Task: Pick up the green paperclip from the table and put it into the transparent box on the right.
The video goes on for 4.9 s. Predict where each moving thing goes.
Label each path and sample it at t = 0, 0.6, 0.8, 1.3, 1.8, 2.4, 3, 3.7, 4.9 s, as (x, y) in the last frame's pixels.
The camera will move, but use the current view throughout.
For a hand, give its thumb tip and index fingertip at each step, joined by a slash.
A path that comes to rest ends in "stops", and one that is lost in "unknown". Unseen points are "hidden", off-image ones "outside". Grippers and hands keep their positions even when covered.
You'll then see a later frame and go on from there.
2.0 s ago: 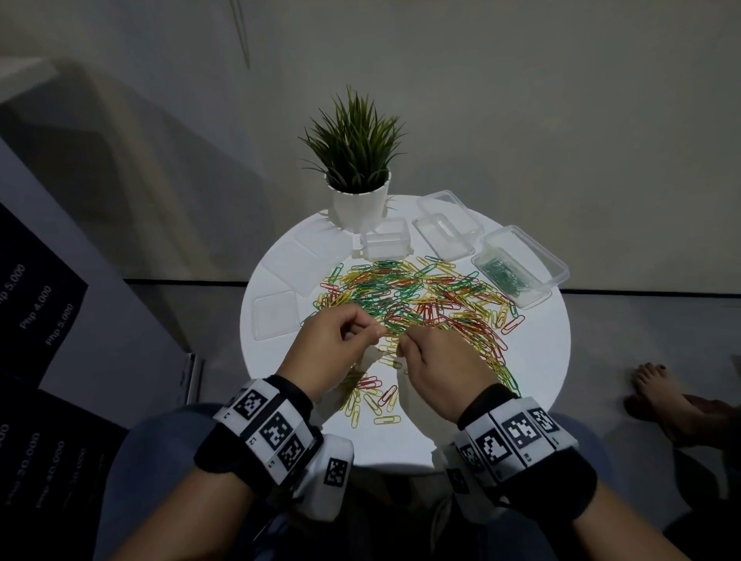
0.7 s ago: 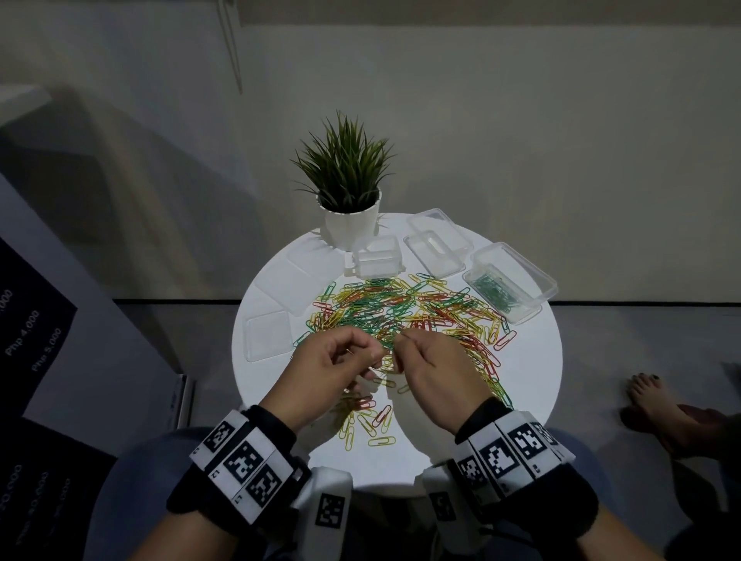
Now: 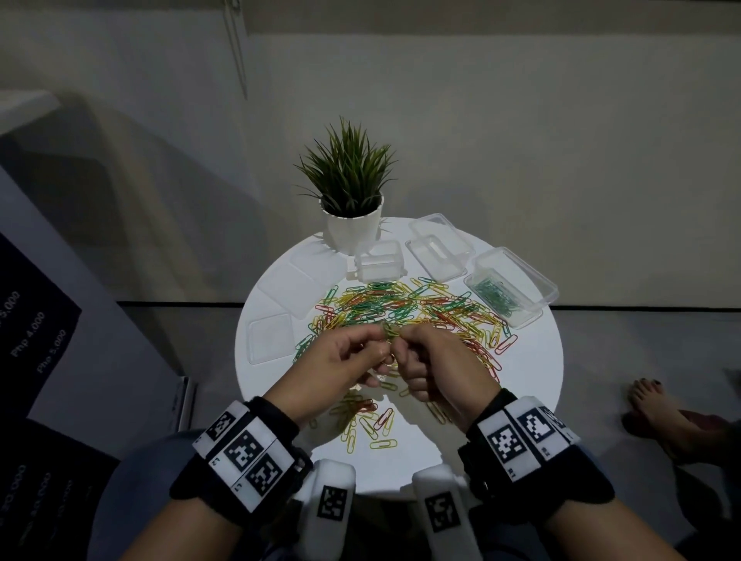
left hand: (384, 346)/(398, 345) (367, 336)/(372, 352) (368, 337)/(373, 351) (362, 335)/(368, 345) (370, 328)/(373, 337) (388, 363)/(402, 359) (378, 352)/(375, 364) (381, 349)/(382, 355) (385, 348)/(382, 360)
right hand: (404, 331)/(407, 360) (396, 351)/(409, 363) (393, 366)/(407, 378) (416, 355)/(425, 367) (379, 360)/(396, 362) (389, 344)/(400, 359) (396, 349)/(412, 368) (395, 343)/(405, 353) (411, 330)/(419, 350)

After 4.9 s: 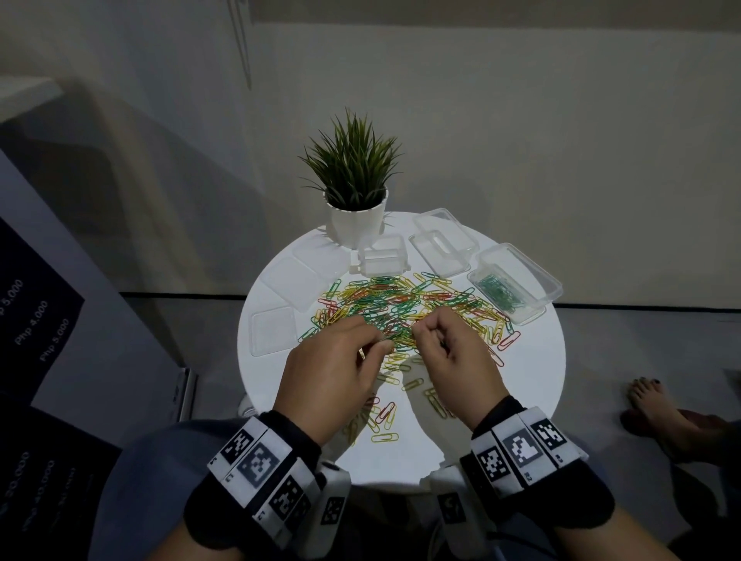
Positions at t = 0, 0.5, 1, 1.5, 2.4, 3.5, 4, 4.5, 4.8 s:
left hand: (389, 342)/(385, 354) (379, 342)/(372, 354) (375, 323)/(375, 336) (373, 342)/(386, 354) (378, 353)/(387, 353) (336, 359)/(336, 368) (379, 355)/(371, 366) (352, 382)/(368, 362) (347, 392)/(375, 375)
right hand: (416, 325)/(423, 345) (424, 327)/(429, 339) (410, 360)/(419, 371) (401, 339)/(399, 345) (440, 324)/(456, 342) (425, 322)/(431, 336) (406, 338)/(396, 343) (409, 329)/(395, 335) (395, 362)/(387, 361)

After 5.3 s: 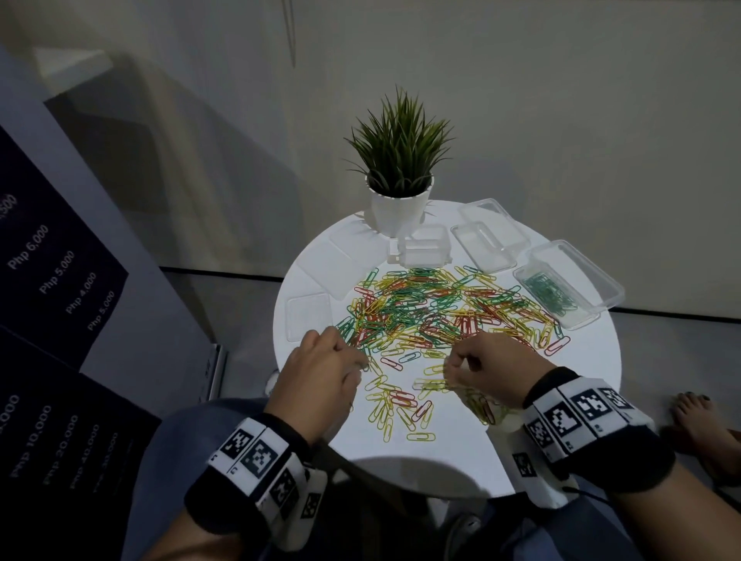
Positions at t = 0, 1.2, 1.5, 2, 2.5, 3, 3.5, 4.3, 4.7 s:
bunch of green paperclips: hidden hidden hidden hidden hidden (378, 274) (379, 280) (382, 290) (401, 298)
bunch of green paperclips: hidden hidden hidden hidden (445, 302) hidden hidden hidden (508, 297)
left hand: (361, 364)/(375, 355) (375, 361)/(378, 360) (368, 339)/(383, 337) (364, 299)/(380, 299) (423, 295)/(419, 295) (377, 261)/(383, 263) (409, 296)/(405, 294) (383, 281)/(395, 280) (417, 309)/(410, 305)
right hand: (448, 367)/(450, 377) (449, 300)/(432, 304) (413, 297)/(415, 287) (452, 278)/(457, 290) (448, 291)/(437, 295) (462, 271)/(461, 282) (444, 280)/(436, 289) (436, 287)/(439, 294) (498, 277)/(499, 278)

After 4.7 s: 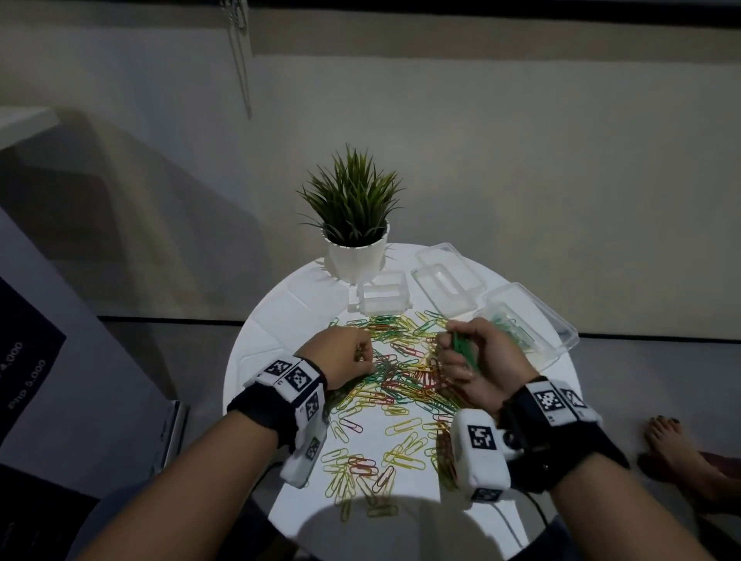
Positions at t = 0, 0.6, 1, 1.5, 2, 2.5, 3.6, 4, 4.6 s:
bunch of green paperclips: (360, 350) (323, 334) (350, 347) (354, 360) (333, 334) hidden (330, 333) (333, 329) (357, 338)
bunch of green paperclips: (463, 348) hidden hidden hidden hidden (425, 345) (437, 335) stops
left hand: (376, 362)/(369, 357) (328, 313)/(327, 322) (373, 353)/(360, 358) (371, 369)/(364, 371) (339, 326)/(336, 332) (349, 330)/(368, 346) (341, 317)/(337, 326) (341, 305)/(342, 325) (367, 345)/(371, 352)
right hand: (453, 328)/(453, 329) (376, 358)/(378, 356) (405, 339)/(403, 347) (394, 360)/(397, 365) (392, 359)/(399, 367) (408, 319)/(409, 335) (389, 354)/(396, 357) (427, 309)/(435, 318) (396, 360)/(400, 355)

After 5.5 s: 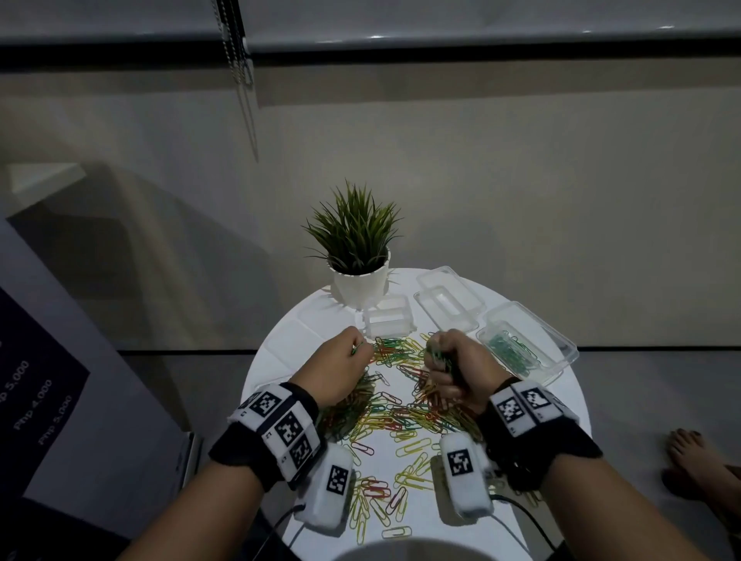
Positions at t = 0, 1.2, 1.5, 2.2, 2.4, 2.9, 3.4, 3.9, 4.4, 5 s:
bunch of green paperclips: (353, 347) hidden hidden hidden hidden hidden (525, 348) stops
bunch of green paperclips: (442, 359) hidden hidden hidden (522, 342) (518, 345) (513, 348) (508, 351) stops
left hand: (369, 340)/(362, 354) (383, 356)/(372, 366) (383, 371)/(373, 375) (397, 372)/(389, 388) (412, 371)/(403, 383) (514, 332)/(510, 331) (534, 325)/(518, 315) (413, 403)/(417, 366) (432, 417)/(444, 375) (450, 360)/(455, 362)
right hand: (433, 347)/(439, 350) (388, 356)/(393, 376) (404, 352)/(396, 375) (509, 312)/(514, 312) (536, 313)/(520, 305) (523, 363)/(553, 333) (522, 366)/(550, 346) (458, 373)/(455, 356) (483, 363)/(469, 349) (493, 363)/(486, 357)

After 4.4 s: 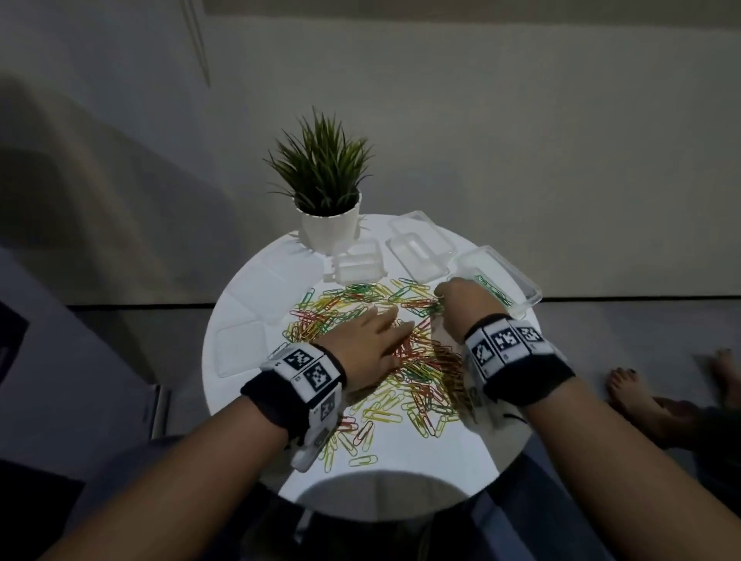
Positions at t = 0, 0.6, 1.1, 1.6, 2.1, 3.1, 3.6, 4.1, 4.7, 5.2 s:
left hand: (400, 357)/(413, 318) (419, 304)/(424, 306) (411, 315)/(415, 314) (417, 309)/(415, 316) (383, 292)/(400, 284) (351, 288)/(365, 282) (362, 285)/(364, 283) (359, 289)/(364, 287) (363, 299)/(358, 306) (343, 299)/(342, 299)
right hand: (451, 306)/(438, 293) (461, 305)/(455, 300) (462, 314)/(464, 320) (463, 317)/(465, 321) (472, 310)/(482, 321) (406, 296)/(398, 286) (411, 286)/(424, 295) (409, 286)/(410, 279) (413, 278)/(417, 282) (377, 284)/(371, 291)

